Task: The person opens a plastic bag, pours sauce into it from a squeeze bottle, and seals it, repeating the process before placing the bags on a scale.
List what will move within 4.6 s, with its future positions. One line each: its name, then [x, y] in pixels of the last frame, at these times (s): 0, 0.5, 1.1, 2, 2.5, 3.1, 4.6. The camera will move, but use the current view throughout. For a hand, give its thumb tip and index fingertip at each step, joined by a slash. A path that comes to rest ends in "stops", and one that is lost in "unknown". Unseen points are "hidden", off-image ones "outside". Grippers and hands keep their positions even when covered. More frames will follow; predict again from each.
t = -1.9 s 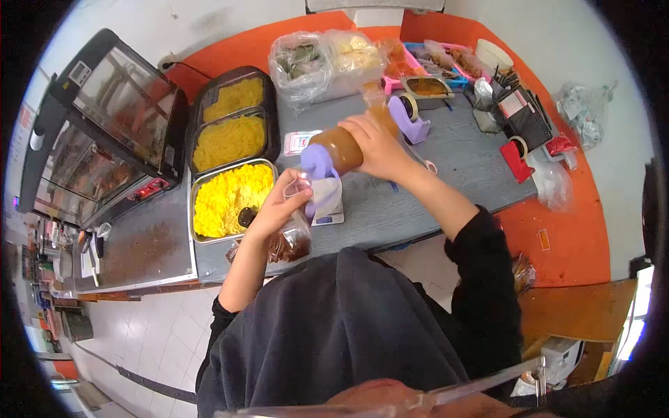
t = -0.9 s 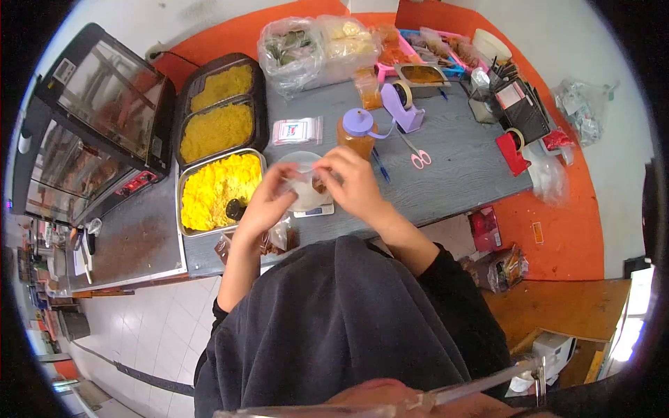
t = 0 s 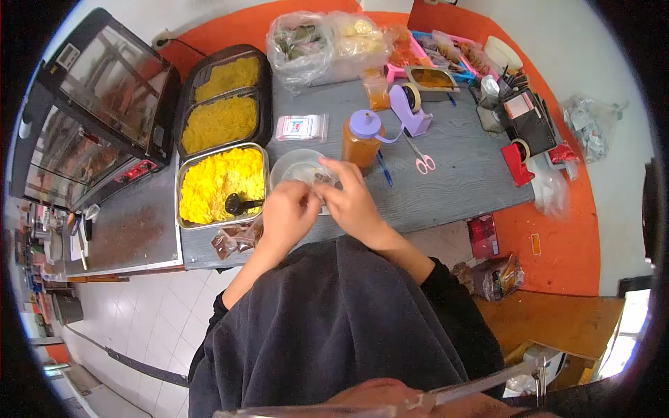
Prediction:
sauce squeeze bottle with purple cap: [362, 142] [362, 144] [329, 115] [337, 137] [359, 142] stops
small clear plastic sauce bag: [316, 194] [301, 194] [280, 210] [282, 218] [295, 196] [301, 195] hidden
left hand: [310, 197]/[306, 198] [313, 208]/[304, 182] [286, 206]/[296, 180] [296, 190]/[301, 178] [304, 191]/[291, 183] [302, 196]/[300, 193] [245, 203]/[241, 199]
right hand: [324, 195]/[319, 184] [356, 152]/[381, 141] [333, 127]/[315, 120] [342, 150]/[333, 113] [350, 169]/[384, 153] [309, 191]/[307, 189] [272, 212]/[293, 211]

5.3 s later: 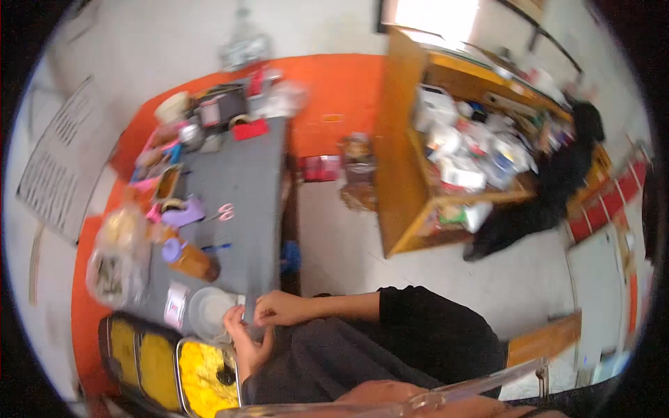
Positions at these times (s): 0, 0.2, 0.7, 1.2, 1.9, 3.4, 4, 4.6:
small clear plastic sauce bag: [249, 317] [282, 318] [324, 300] [440, 280] [525, 250] [540, 215] stops
left hand: [265, 326]/[241, 307] [282, 324]/[276, 306] [334, 314]/[331, 313] [445, 285]/[441, 285] [525, 247]/[522, 246] [543, 222]/[539, 220] stops
right hand: [262, 325]/[260, 322] [296, 323]/[296, 319] [335, 315]/[339, 309] [445, 288]/[444, 287] [527, 249]/[527, 248] [545, 218]/[542, 219] [543, 214]/[544, 215] [542, 217]/[541, 212]

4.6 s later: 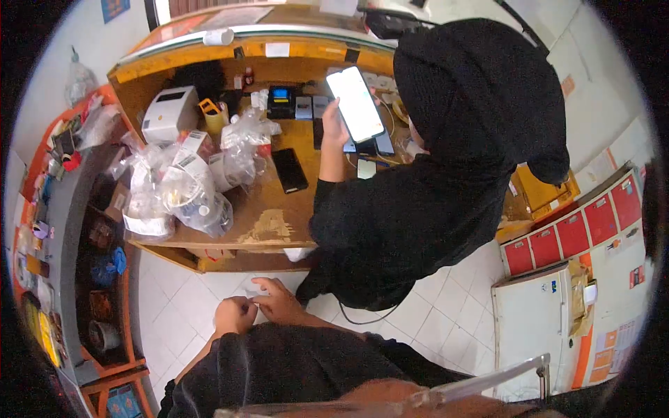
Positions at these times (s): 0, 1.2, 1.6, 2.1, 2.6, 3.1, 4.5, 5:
small clear plastic sauce bag: [251, 294] [77, 363] [46, 326] hidden hidden hidden hidden hidden
left hand: [252, 308]/[247, 309] [78, 358]/[73, 358] [47, 320]/[45, 322] unknown
right hand: [261, 305]/[251, 296] [64, 327]/[61, 322] [38, 276]/[35, 257] unknown

